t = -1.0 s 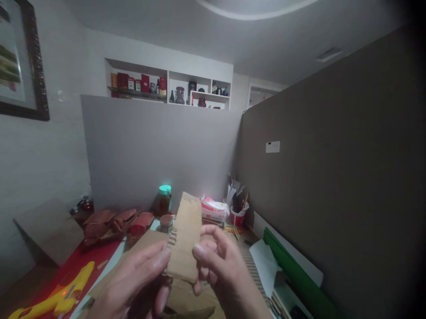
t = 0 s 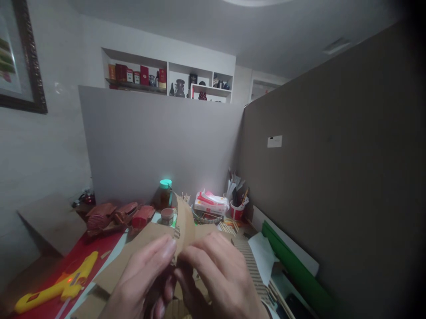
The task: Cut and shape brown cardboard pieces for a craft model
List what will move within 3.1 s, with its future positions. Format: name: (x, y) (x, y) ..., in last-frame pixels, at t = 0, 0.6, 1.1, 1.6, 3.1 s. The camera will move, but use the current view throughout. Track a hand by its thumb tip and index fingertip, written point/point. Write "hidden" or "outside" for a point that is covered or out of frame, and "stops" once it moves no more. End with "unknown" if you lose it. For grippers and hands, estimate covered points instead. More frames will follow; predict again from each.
partly peeled brown cardboard strip: (183, 234) (180, 238) (179, 244) (181, 241) (179, 268)
right hand: (182, 265)/(179, 267) (188, 265)/(176, 264) (190, 262)/(184, 272) (189, 262)/(180, 266) (190, 279)/(193, 279)

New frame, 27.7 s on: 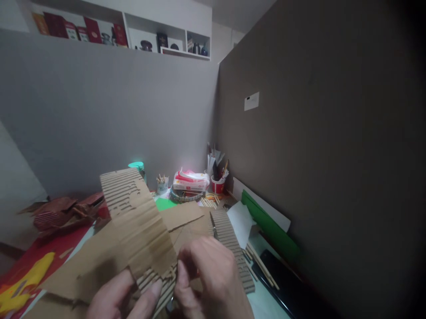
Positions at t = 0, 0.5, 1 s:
partly peeled brown cardboard strip: (141, 236) (150, 238) (155, 240)
right hand: (186, 262)/(183, 274) (171, 275)/(175, 274) (177, 273)/(176, 298)

